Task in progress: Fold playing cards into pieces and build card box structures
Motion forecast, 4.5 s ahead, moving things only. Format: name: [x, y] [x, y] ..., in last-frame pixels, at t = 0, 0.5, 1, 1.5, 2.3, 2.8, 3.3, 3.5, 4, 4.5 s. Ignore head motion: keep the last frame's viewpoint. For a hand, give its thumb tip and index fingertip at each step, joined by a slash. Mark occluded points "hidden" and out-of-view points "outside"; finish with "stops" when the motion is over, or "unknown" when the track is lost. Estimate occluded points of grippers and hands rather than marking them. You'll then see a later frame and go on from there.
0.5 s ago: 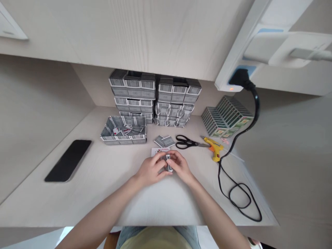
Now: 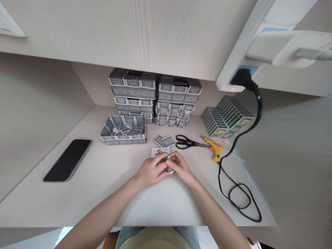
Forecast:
folded grey playing-card piece: [170, 165] [169, 162] [169, 161] [170, 159] [170, 160] [166, 155] [164, 156] [164, 156] [167, 159] [164, 155]
left hand: [169, 173]/[169, 164] [170, 173]/[166, 167] [166, 168]/[163, 169] [170, 174]/[166, 169] [168, 166]/[170, 152] [163, 163]/[166, 147] [162, 161]/[166, 147] [162, 162]/[166, 148] [163, 163]/[170, 151] [163, 162]/[166, 147]
right hand: [168, 163]/[169, 158] [168, 160]/[170, 155] [168, 165]/[166, 152] [167, 165]/[169, 150] [167, 165]/[169, 152] [173, 156]/[173, 146] [169, 160]/[167, 155] [169, 160]/[167, 156] [171, 158]/[172, 162] [168, 162]/[166, 155]

